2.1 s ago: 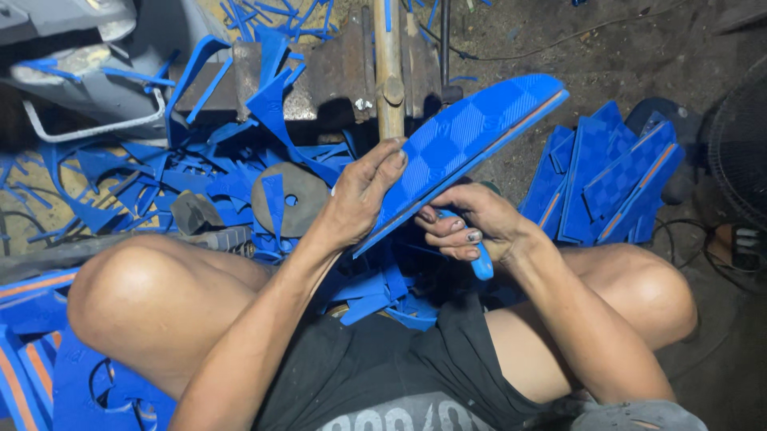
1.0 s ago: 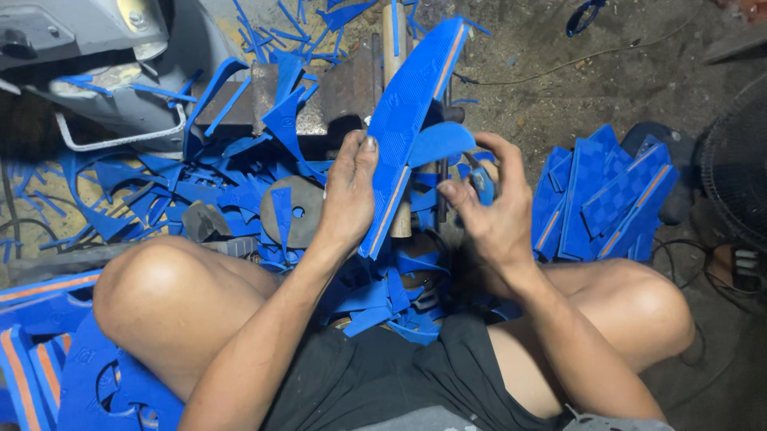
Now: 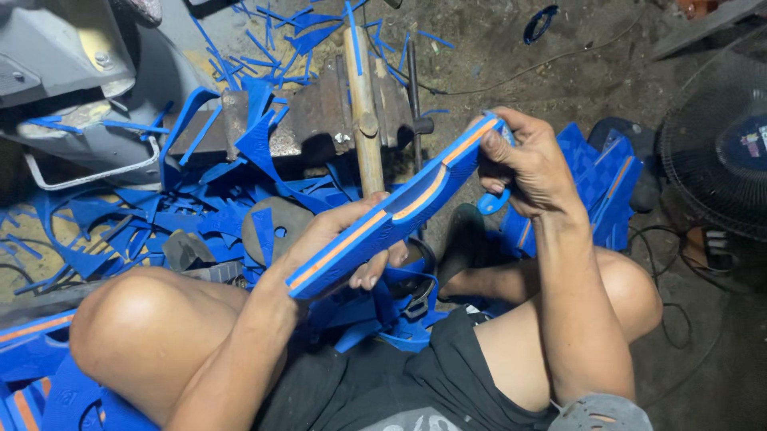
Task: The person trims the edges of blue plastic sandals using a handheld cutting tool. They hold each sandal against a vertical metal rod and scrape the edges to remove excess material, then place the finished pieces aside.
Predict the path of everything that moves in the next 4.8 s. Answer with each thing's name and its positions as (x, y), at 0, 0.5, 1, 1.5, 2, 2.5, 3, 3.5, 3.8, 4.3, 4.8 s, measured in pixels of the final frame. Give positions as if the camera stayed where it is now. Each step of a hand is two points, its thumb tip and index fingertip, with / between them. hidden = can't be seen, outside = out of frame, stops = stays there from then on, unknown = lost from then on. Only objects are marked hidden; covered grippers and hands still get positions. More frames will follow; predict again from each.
blue foam sandal piece with orange stripe and notch: (398, 210) (338, 134) (359, 177) (369, 166) (370, 166) (371, 168) (372, 167) (379, 150) (384, 146) (407, 138) (433, 150)
blue-handled knife: (495, 195) (448, 208) (755, 111) (394, 146) (388, 146) (394, 176) (399, 205) (405, 233) (410, 249) (433, 268) (450, 281)
left hand: (374, 207)/(395, 226) (322, 150)/(339, 142) (346, 183)/(358, 194) (348, 179)/(360, 189) (348, 180)/(367, 187) (346, 182)/(366, 187) (345, 179)/(362, 188) (348, 168)/(366, 175) (350, 164)/(370, 173) (357, 164)/(374, 176) (366, 168)/(378, 171)
right hand: (496, 130)/(481, 123) (428, 210)/(429, 193) (693, 96)/(705, 82) (399, 154)/(401, 148) (388, 151)/(390, 147) (387, 151)/(391, 151) (380, 159)/(374, 152) (384, 167)/(371, 178) (383, 182)/(375, 197) (393, 208)/(399, 228) (401, 223)/(407, 242)

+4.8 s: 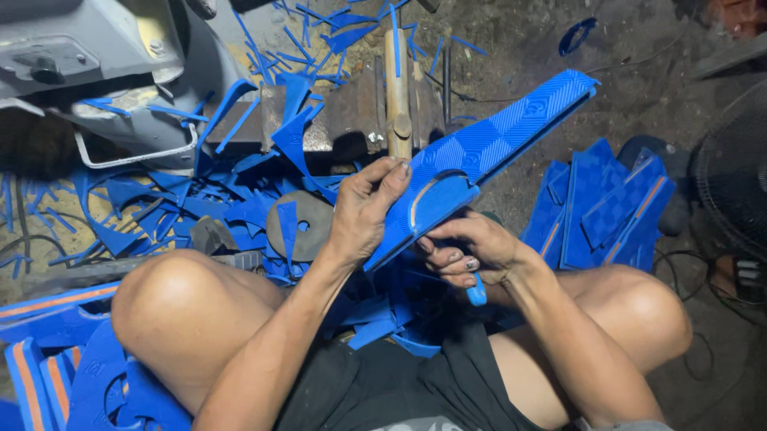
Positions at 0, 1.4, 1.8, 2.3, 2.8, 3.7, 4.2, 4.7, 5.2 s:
blue foam sandal piece with orange stripe and notch: (470, 156) (404, 188) (407, 196) (418, 208) (423, 225) (360, 129) (333, 121) (343, 129) (368, 140)
blue-handled knife: (476, 289) (434, 199) (435, 198) (454, 172) (468, 136) (494, 164) (416, 244) (412, 250) (424, 229)
left hand: (401, 169)/(412, 173) (389, 153)/(408, 161) (394, 160)/(410, 161) (411, 172)/(428, 176) (422, 186)/(436, 194) (308, 126)/(387, 126) (307, 112)/(335, 110) (315, 118)/(322, 110) (348, 134)/(368, 136)
right hand: (430, 227)/(434, 246) (427, 205)/(429, 183) (441, 203)/(437, 185) (438, 172)/(451, 169) (460, 134)/(475, 128) (485, 146)/(479, 149) (399, 252)/(403, 224) (412, 253)/(409, 235) (401, 225)/(413, 215)

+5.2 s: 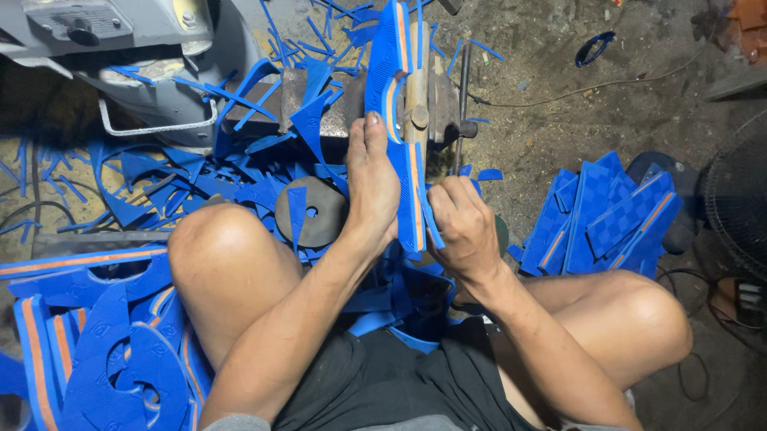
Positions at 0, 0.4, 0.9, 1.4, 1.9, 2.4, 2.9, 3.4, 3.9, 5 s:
blue foam sandal piece with orange stripe and notch: (391, 126) (407, 143) (404, 156) (394, 180) (420, 223) (427, 239) (426, 254) (427, 261) (402, 253) hidden
blue-handled knife: (440, 217) (451, 201) (464, 182) (443, 224) (451, 200) (450, 195) (466, 184) (483, 173) (502, 160) hidden
left hand: (372, 117)/(390, 123) (391, 132)/(409, 144) (385, 146)/(398, 162) (369, 115)/(381, 126) (410, 136)/(426, 149) (417, 147)/(433, 159) (425, 157)/(445, 170) (435, 173)/(450, 186) (427, 180)/(432, 183) (419, 132)/(434, 135)
right hand: (418, 211)/(430, 202) (433, 193)/(440, 185) (446, 183)/(442, 176) (413, 234)/(424, 225) (451, 205)/(450, 179) (444, 195)/(459, 190) (453, 182)/(467, 172) (467, 161)/(478, 153) (488, 159)/(461, 152) (436, 190)/(453, 148)

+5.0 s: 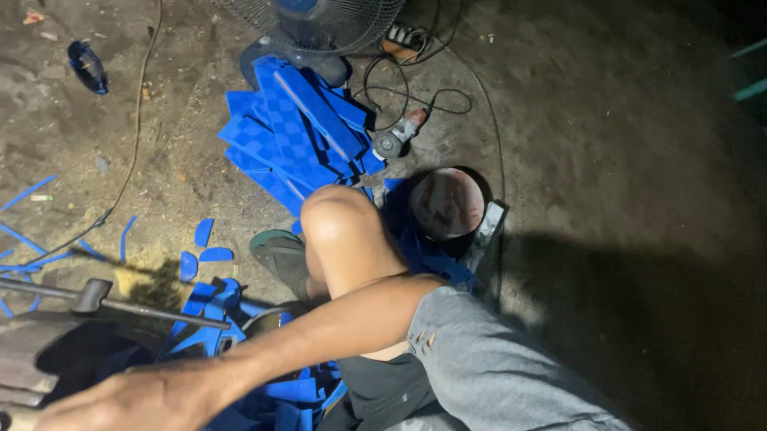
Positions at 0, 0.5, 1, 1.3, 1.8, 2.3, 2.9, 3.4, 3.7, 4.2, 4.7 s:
blue foam sandal piece with orange stripe and notch: hidden hidden hidden outside outside (15, 401) (49, 371) (54, 364) outside outside outside
blue-handled knife: hidden hidden hidden outside outside outside hidden hidden hidden (159, 346) (151, 372)
thin blue foam strip: hidden hidden hidden hidden hidden hidden outside (96, 414) (100, 378) (150, 338) (143, 363)
left hand: outside/(14, 400) outside/(34, 404) (25, 430)/(59, 390) outside outside outside outside outside outside outside outside
right hand: outside/(8, 419) outside outside outside outside outside outside (79, 423)/(63, 421) (110, 377)/(76, 372) (167, 366)/(170, 334) (158, 395)/(153, 365)

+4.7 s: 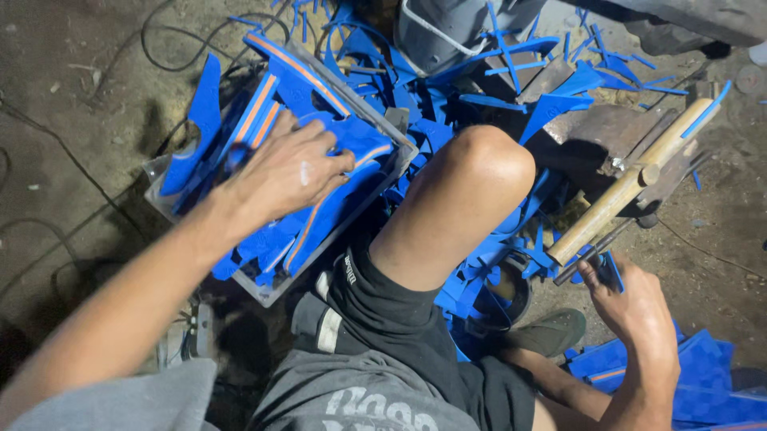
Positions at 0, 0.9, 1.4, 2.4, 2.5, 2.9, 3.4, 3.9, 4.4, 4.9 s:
blue-handled knife: (599, 269) (754, 393) outside outside outside outside (708, 303) (738, 317) (757, 328) (755, 325)
untrimmed blue checkered foam sandal piece: hidden (734, 403) (722, 402) outside outside outside (649, 181) (644, 188) (645, 197) (649, 201)
thin blue foam strip: (615, 271) (765, 407) outside outside outside outside (701, 340) hidden hidden hidden
right hand: (580, 267)/(596, 267) (729, 380)/(745, 388) outside outside outside (763, 312)/(745, 275) (705, 302)/(729, 286) (660, 275)/(679, 265) (678, 275)/(691, 271) (672, 275)/(685, 275)

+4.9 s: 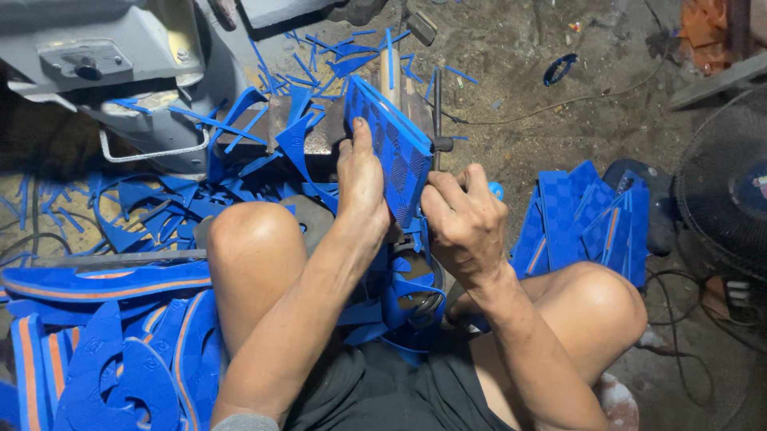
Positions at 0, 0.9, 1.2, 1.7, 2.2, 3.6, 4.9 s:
blue-handled knife: (493, 192) hidden hidden hidden hidden hidden (525, 166)
untrimmed blue checkered foam sandal piece: (391, 150) (410, 155) (414, 162) (415, 187) (399, 209) (393, 213) (383, 206)
left hand: (355, 122)/(374, 126) (385, 129)/(404, 138) (390, 140)/(412, 140) (391, 169)/(408, 173) (387, 176)/(406, 188) (380, 182)/(396, 189) (386, 177)/(421, 182)
right hand: (425, 202)/(429, 196) (430, 197)/(437, 187) (434, 188)/(438, 188) (431, 193)/(441, 190) (433, 214)/(426, 200) (416, 149)/(419, 146) (512, 148)/(498, 136)

